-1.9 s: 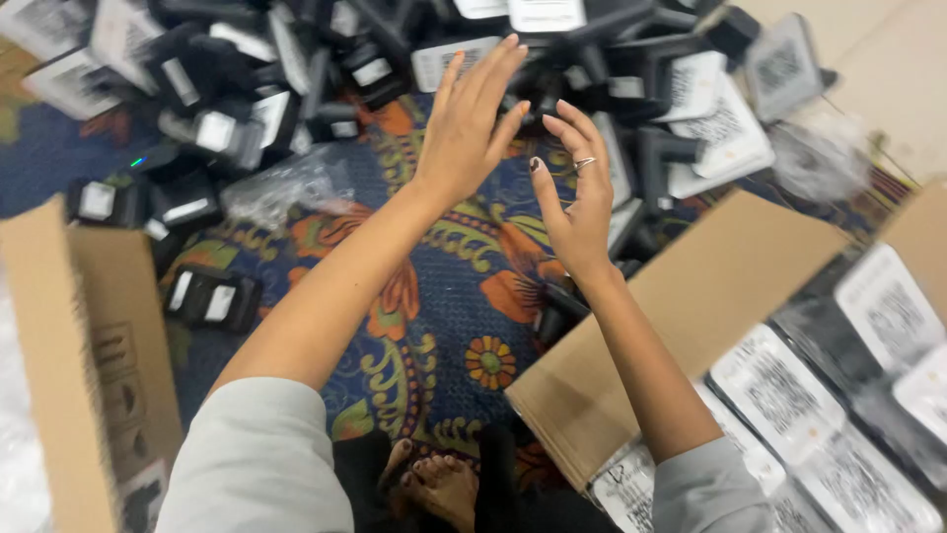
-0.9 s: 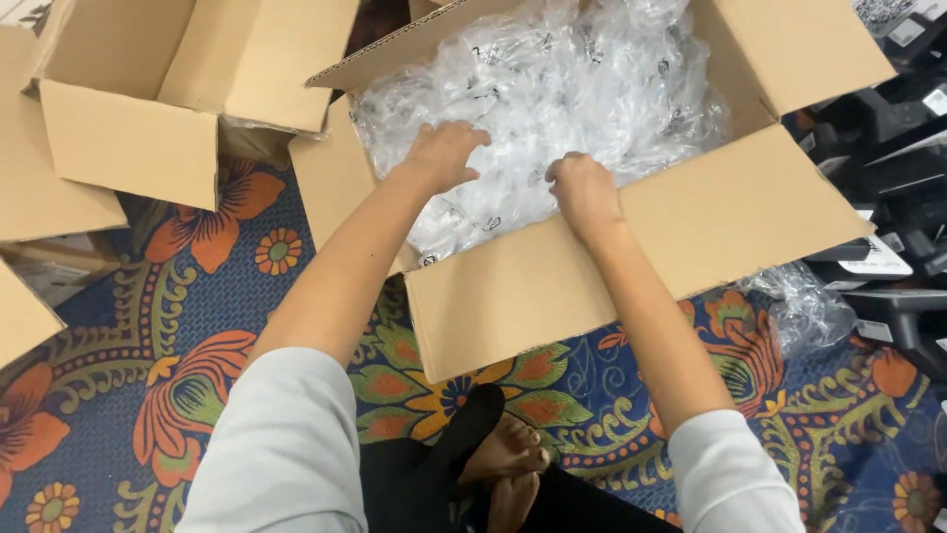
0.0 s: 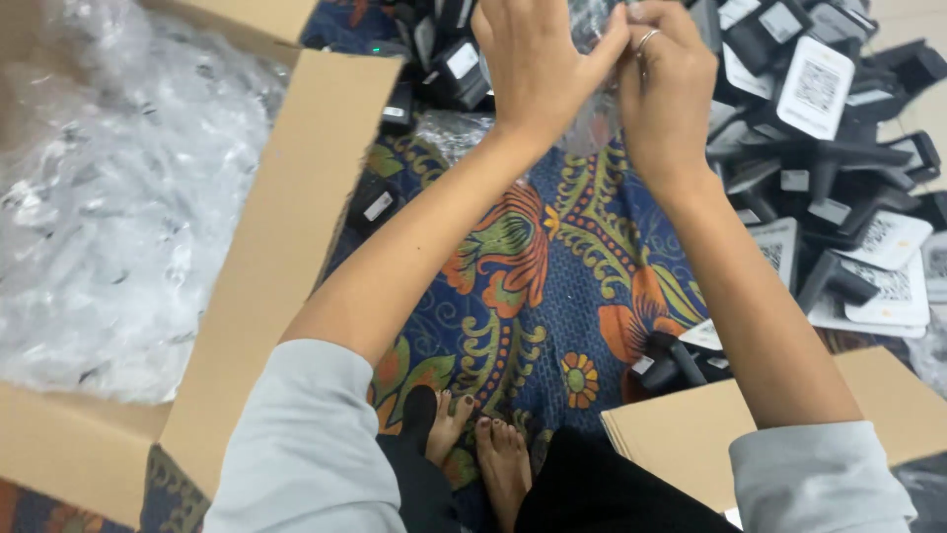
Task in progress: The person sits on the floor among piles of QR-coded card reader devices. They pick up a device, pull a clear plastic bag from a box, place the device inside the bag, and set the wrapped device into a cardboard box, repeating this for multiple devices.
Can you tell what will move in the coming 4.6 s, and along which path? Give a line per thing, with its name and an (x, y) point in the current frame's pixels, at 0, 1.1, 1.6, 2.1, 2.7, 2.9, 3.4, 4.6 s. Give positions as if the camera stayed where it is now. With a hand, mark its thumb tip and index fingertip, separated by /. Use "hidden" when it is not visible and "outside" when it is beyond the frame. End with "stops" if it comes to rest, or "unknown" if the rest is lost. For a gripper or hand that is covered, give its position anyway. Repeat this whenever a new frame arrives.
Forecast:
clear plastic bag: (595, 89) (561, 114) (554, 126) (556, 115) (554, 123) (558, 119) (526, 127) (550, 121)
black QR code device with white face: hidden (594, 38) (593, 54) (607, 107) (645, 97) (719, 19) (623, 91) (626, 87)
right hand: (632, 46)/(618, 38) (606, 74)/(608, 37) (580, 105)/(585, 85) (611, 132)/(658, 73) (665, 92)/(676, 100) (747, 41)/(719, 50) (659, 101)/(649, 100) (636, 114)/(631, 100)

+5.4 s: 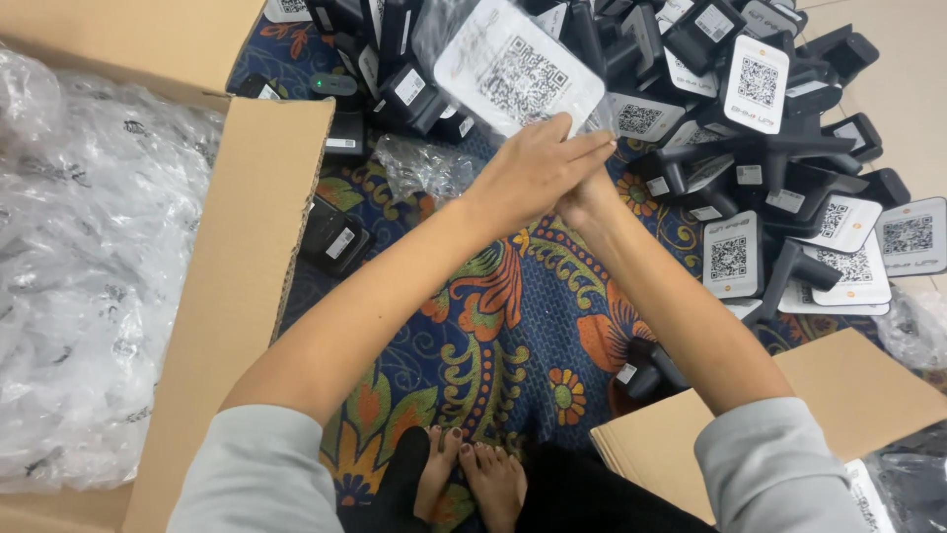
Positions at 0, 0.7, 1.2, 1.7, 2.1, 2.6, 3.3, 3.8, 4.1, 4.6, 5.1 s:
clear plastic bag: (500, 71) (549, 89) (570, 94) (597, 99) (602, 101) (567, 75) (583, 107) outside outside outside outside
black QR code device with white face: (518, 74) (549, 72) (569, 54) (579, 51) (518, 86) (511, 75) (588, 103) outside outside outside outside
left hand: (569, 169)/(610, 137) (626, 218)/(668, 198) (516, 153)/(504, 135) (504, 142)/(527, 122) (532, 127)/(538, 72) (480, 107)/(507, 53) (625, 160)/(643, 142) outside outside outside outside
right hand: (559, 128)/(535, 127) (559, 117)/(551, 100) (558, 96)/(546, 82) (572, 100)/(561, 71) (553, 104)/(532, 89) (584, 94)/(684, 14) (664, 105)/(631, 99) outside outside outside outside

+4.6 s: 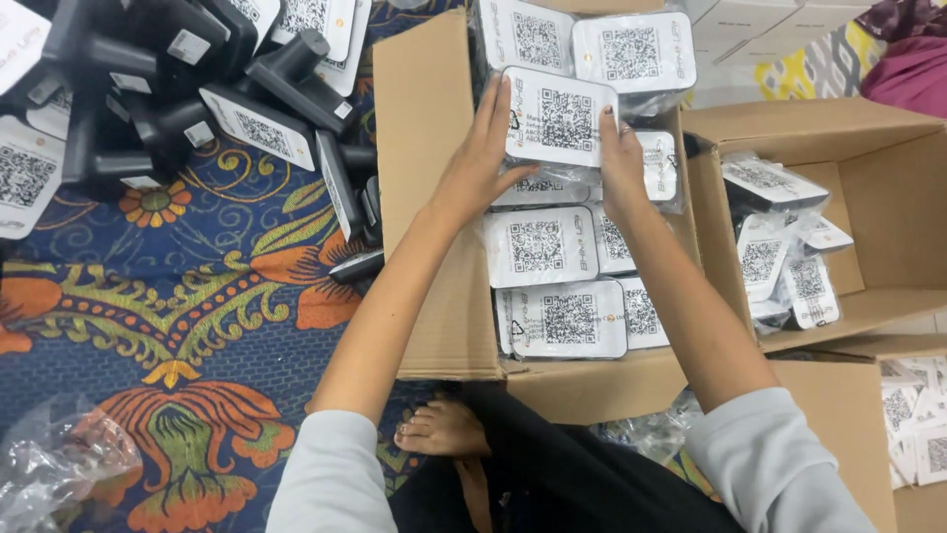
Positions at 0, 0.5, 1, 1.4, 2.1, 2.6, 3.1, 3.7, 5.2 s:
clear plastic bag: (559, 124) (551, 117) (533, 103) (521, 59) hidden hidden hidden hidden hidden
black QR code device with white face: (559, 118) (554, 114) (537, 100) (531, 54) hidden hidden hidden hidden hidden
left hand: (539, 178)/(506, 79) (537, 167)/(497, 114) (509, 155)/(471, 111) (472, 93)/(416, 26) outside outside outside outside outside
right hand: (608, 113)/(592, 116) (591, 109)/(584, 106) (584, 103)/(593, 93) (525, 46)/(521, 20) outside outside outside outside outside

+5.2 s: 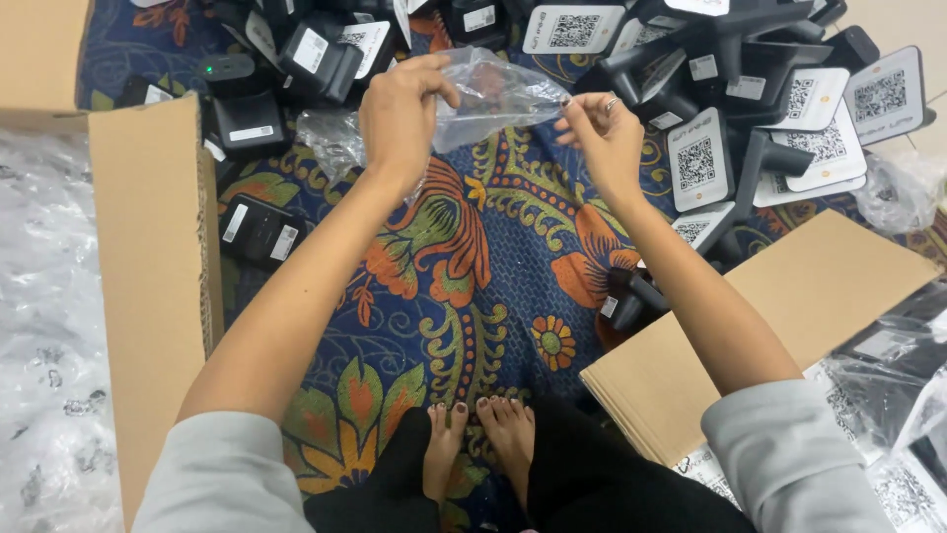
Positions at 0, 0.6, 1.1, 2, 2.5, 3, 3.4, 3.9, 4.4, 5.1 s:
clear plastic bag: (496, 96) (502, 129) (487, 129) (466, 155) (465, 191) (410, 90) (434, 140) (429, 47) (398, 32) (510, 73)
black QR code device with white face: (621, 77) (620, 91) (592, 82) (484, 83) (467, 127) (495, 80) (503, 71) (469, 114) (470, 65) (503, 56)
left hand: (428, 95)/(449, 97) (467, 130)/(491, 83) (441, 128)/(476, 85) (458, 60)/(476, 88) (429, 112)/(453, 111) (398, 60)/(428, 77) (414, 88)/(431, 35) (397, 52)/(433, 35) (477, 110)/(502, 53) (580, 180)/(624, 149)
right hand: (579, 100)/(573, 105) (603, 127)/(624, 86) (589, 126)/(611, 97) (486, 141)/(510, 95) (544, 121)/(524, 130) (537, 93)/(511, 115) (551, 81)/(515, 97) (503, 125)/(501, 117) (508, 116)/(504, 103) (530, 117)/(498, 101)

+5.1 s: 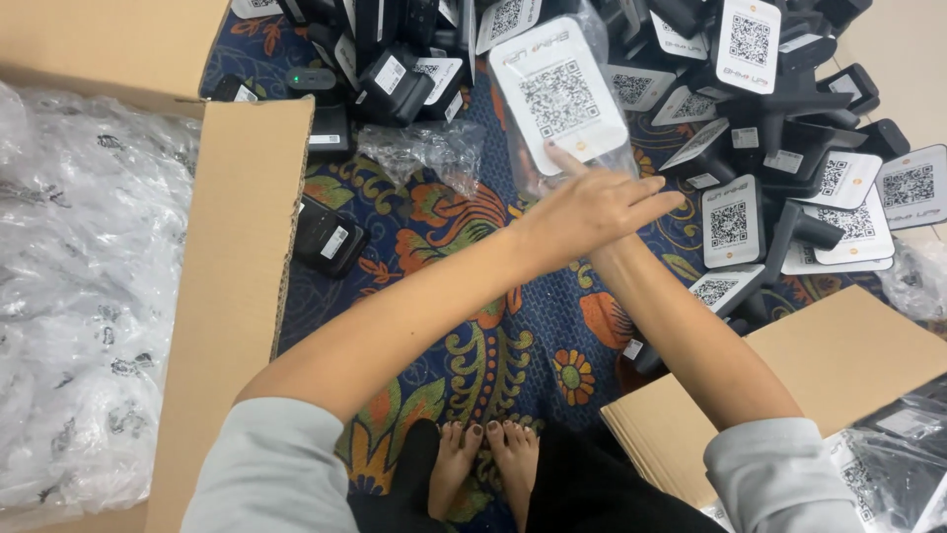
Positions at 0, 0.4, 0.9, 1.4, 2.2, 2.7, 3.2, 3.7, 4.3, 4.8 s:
clear plastic bag: (565, 111) (558, 116) (557, 135) (532, 127) (507, 117) (503, 101) (738, 153) outside outside outside
black QR code device with white face: (558, 95) (550, 98) (506, 104) (480, 143) (494, 117) (493, 92) (746, 145) outside outside outside
left hand: (626, 217)/(675, 192) (613, 247)/(650, 186) (480, 166)/(520, 94) (499, 148)/(495, 112) (485, 134)/(505, 101) (539, 130)/(554, 104) (753, 236)/(754, 230) (933, 516)/outside (863, 453)/(946, 395) (911, 435)/outside
right hand: (577, 153)/(546, 135) (557, 142)/(533, 126) (527, 142)/(508, 138) (592, 127)/(532, 123) (518, 147)/(518, 119) (565, 120)/(538, 115) (776, 165)/(756, 162) outside outside outside

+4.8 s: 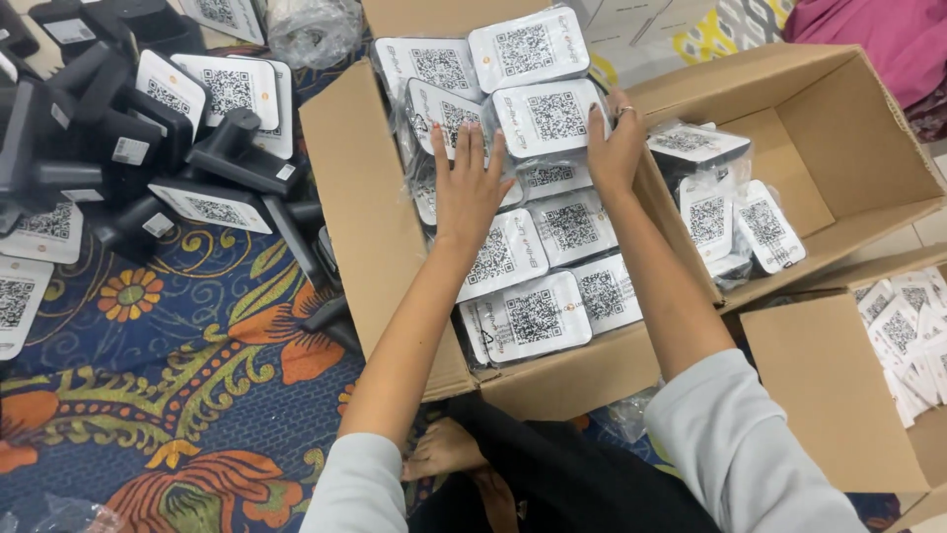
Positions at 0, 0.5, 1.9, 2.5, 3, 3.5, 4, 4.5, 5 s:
clear plastic bag: (549, 121) (594, 169) hidden hidden hidden hidden hidden hidden hidden
black QR code device with white face: (549, 117) (596, 167) hidden hidden hidden hidden hidden hidden hidden
clear plastic bag: hidden hidden outside outside (2, 506) (24, 483) (26, 474) (62, 484) (2, 456)
left hand: (514, 179)/(496, 128) (211, 157)/(168, 112) outside outside outside outside outside outside (56, 472)/outside
right hand: (592, 108)/(609, 91) (271, 147)/(242, 109) outside outside (9, 468)/(31, 463) (10, 386)/(33, 435) (105, 369)/(90, 363) (82, 383)/(83, 379) (45, 423)/(44, 416)

